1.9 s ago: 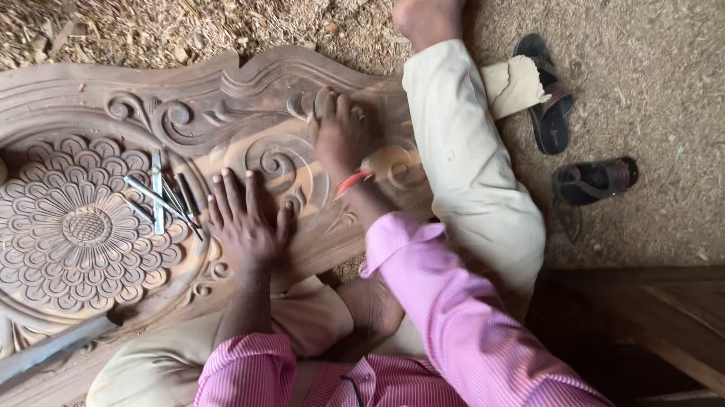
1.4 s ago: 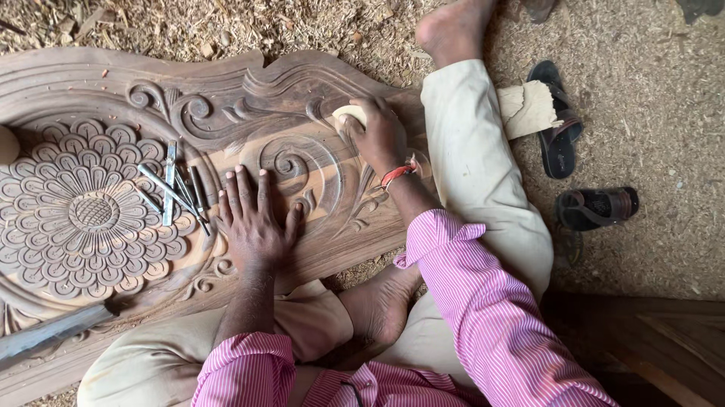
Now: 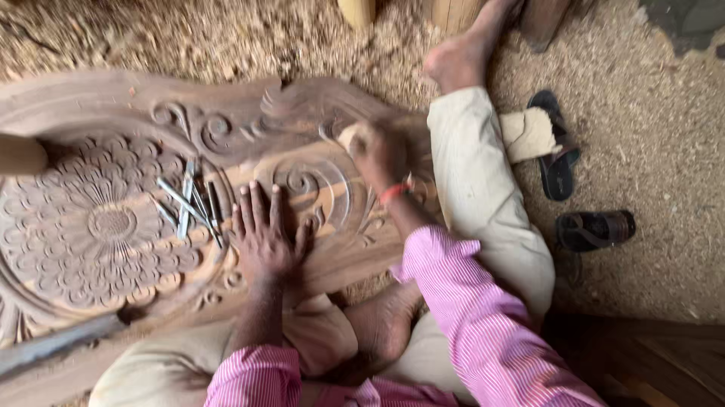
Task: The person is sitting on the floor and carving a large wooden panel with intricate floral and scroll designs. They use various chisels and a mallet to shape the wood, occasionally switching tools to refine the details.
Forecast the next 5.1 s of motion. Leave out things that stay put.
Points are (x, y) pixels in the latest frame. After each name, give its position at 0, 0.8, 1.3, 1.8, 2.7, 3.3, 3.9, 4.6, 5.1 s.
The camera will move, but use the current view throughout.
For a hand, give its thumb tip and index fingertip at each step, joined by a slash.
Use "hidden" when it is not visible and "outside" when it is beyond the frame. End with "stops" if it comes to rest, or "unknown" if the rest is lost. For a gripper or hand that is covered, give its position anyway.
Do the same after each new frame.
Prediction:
folded piece of sandpaper: (351, 136) (372, 129) (383, 148) (376, 152) (386, 135) (353, 142) (351, 135) (297, 125) (243, 112)
left hand: (306, 220)/(272, 186) (306, 222)/(271, 189) (306, 224)/(271, 190) (307, 223)/(272, 190) (307, 226)/(274, 192) (306, 227)/(273, 192) (308, 226)/(276, 193) (298, 221)/(266, 186) (284, 200)/(249, 169)
right hand: (358, 136)/(360, 128) (370, 132)/(374, 121) (383, 145)/(389, 140) (378, 157)/(379, 145) (394, 130)/(395, 127) (363, 136)/(367, 135) (346, 134)/(353, 130) (299, 131)/(289, 108) (247, 110)/(239, 96)

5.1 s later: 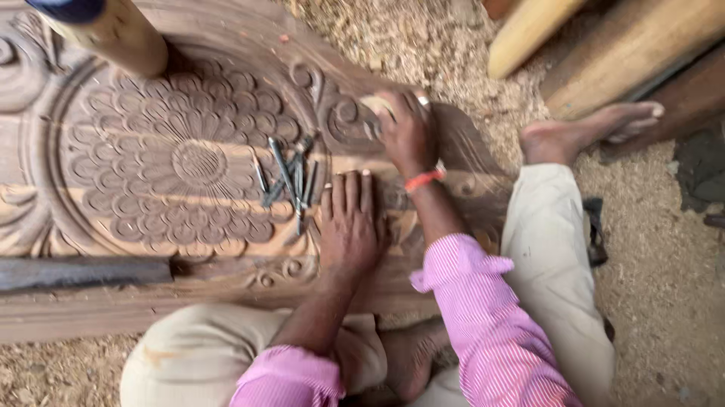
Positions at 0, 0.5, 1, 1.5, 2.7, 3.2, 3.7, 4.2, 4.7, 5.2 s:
folded piece of sandpaper: (377, 106) (345, 68) (341, 56) (340, 48) (386, 83) (365, 68) (355, 54) (374, 82) (398, 109) (368, 141)
left hand: (380, 210)/(361, 166) (354, 192)/(349, 127) (363, 197)/(340, 119) (354, 179)/(339, 116) (358, 181)/(335, 125) (365, 182)/(340, 125) (368, 180)/(339, 123) (367, 180)/(339, 127) (369, 177)/(339, 123) (353, 159)/(346, 123)
right hand: (381, 106)/(384, 91) (348, 74)/(351, 55) (345, 60)/(347, 45) (348, 56)/(351, 40) (391, 85)/(392, 75) (367, 74)/(368, 62) (364, 63)/(361, 44) (380, 88)/(375, 80) (390, 110)/(392, 93) (365, 137)/(370, 129)

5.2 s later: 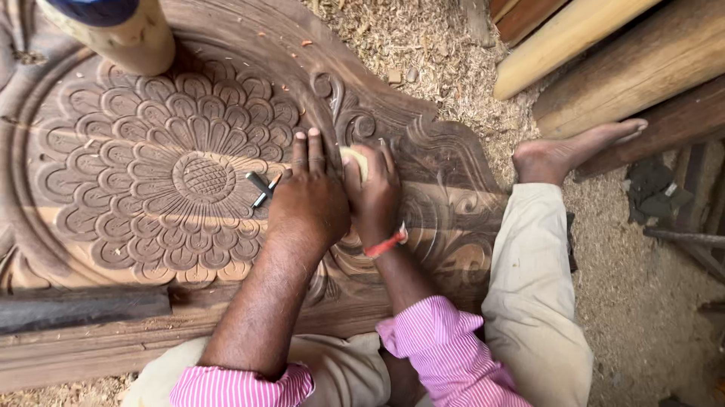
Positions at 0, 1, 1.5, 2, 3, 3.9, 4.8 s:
folded piece of sandpaper: (355, 162) (391, 163) (408, 172) (399, 164) (395, 165) (378, 172) (359, 160)
right hand: (351, 158)/(357, 149) (400, 163)/(393, 154) (411, 173)/(403, 165) (395, 171)/(394, 157) (382, 170)/(381, 151) (366, 170)/(376, 153) (352, 158)/(361, 142)

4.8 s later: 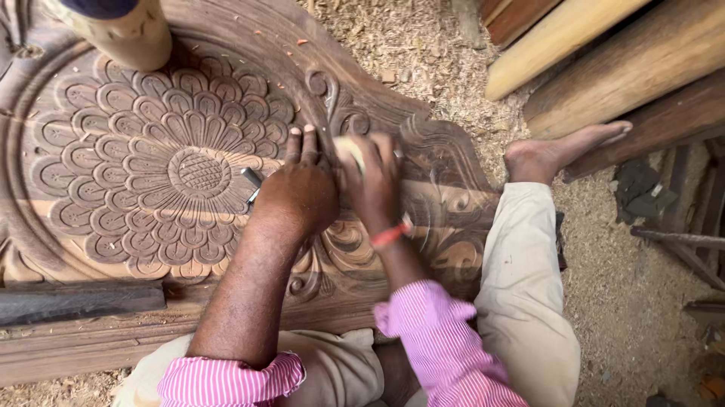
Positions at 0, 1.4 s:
left hand: (327, 176)/(323, 140) (336, 175)/(320, 164)

